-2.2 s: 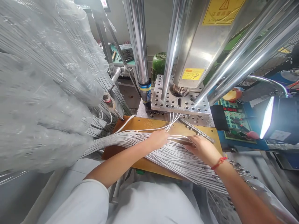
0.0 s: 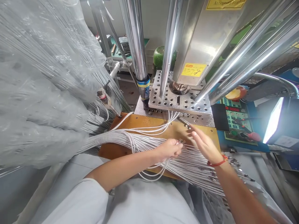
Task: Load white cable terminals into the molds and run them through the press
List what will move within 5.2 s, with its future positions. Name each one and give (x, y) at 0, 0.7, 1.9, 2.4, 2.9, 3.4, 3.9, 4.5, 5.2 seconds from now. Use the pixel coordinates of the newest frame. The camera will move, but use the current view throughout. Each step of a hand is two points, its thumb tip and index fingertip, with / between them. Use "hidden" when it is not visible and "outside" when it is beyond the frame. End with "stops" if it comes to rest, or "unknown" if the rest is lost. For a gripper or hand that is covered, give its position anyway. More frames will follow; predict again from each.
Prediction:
long metal mold bar: (189, 126) (188, 132) stops
small bunch of white cables: (164, 163) (168, 156) (167, 157) (166, 156) (165, 155) (165, 156) (167, 153) stops
left hand: (184, 143)/(186, 149) (188, 145)/(187, 146) (187, 145)/(186, 148) (182, 138)/(182, 143) (185, 141)/(182, 144) (184, 140)/(182, 144) (179, 130)/(178, 136) (179, 130)/(178, 136) (175, 127)/(175, 133)
right hand: (191, 135)/(188, 128) (193, 143)/(189, 138) (190, 145)/(189, 138) (192, 143)/(189, 139) (192, 143)/(190, 138) stops

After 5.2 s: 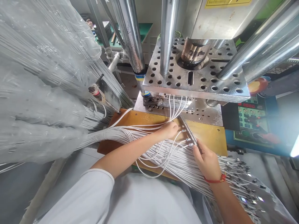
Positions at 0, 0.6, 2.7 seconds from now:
long metal mold bar: (189, 133) (188, 133) (185, 142)
long metal mold bar: (178, 98) (178, 98) (187, 103)
small bunch of white cables: (166, 123) (166, 123) (159, 110)
left hand: (177, 125)/(177, 131) (178, 128)/(178, 132) (172, 114)/(172, 120)
right hand: (195, 147)/(194, 139) (194, 147)/(192, 139) (197, 99)/(202, 99)

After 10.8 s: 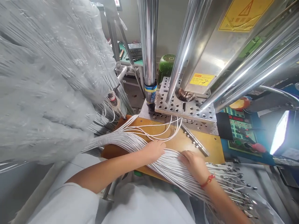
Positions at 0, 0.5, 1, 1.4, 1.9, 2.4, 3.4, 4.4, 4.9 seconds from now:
small bunch of white cables: (172, 151) (177, 144) (171, 150) (168, 176) (161, 174) (162, 174) (166, 170) (169, 167) (169, 167)
left hand: (163, 152)/(163, 149) (166, 139)/(164, 141) (152, 147)/(151, 150) (146, 189)/(146, 187) (180, 160)/(176, 165) (177, 157)/(176, 161) (186, 151)/(185, 155) (190, 149)/(187, 150) (191, 150)/(187, 151)
right hand: (181, 155)/(182, 157) (188, 159)/(191, 155) (196, 159)/(194, 162) (199, 151)/(198, 153) (192, 154)/(191, 147) (224, 171)/(224, 168) (194, 153)/(194, 154) (195, 150)/(193, 146) (195, 151)/(193, 147)

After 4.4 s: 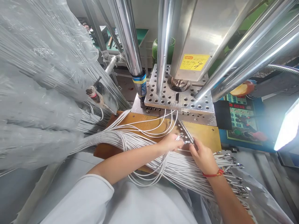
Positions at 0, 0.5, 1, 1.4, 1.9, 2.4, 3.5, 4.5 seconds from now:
long metal mold bar: (186, 133) (186, 133) (187, 133) (189, 134) (189, 133) (187, 132) (191, 136) (191, 137)
small bunch of white cables: (163, 162) (163, 163) (163, 162) (164, 162) (163, 162) (163, 163) (167, 159) (169, 161)
right hand: (191, 144)/(189, 140) (190, 145)/(189, 140) (193, 143)/(192, 141) (193, 143)/(191, 140) (193, 143)/(192, 140) (190, 146)/(192, 141) (196, 146)/(193, 143) (199, 150)/(197, 146)

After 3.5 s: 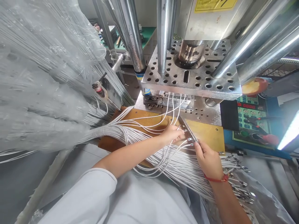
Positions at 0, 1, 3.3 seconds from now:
long metal mold bar: (190, 132) (191, 134) (185, 143)
left hand: (184, 133)/(182, 135) (183, 132)/(182, 135) (180, 121)/(178, 126)
right hand: (196, 144)/(195, 141) (199, 149)/(198, 145) (197, 100)/(201, 104)

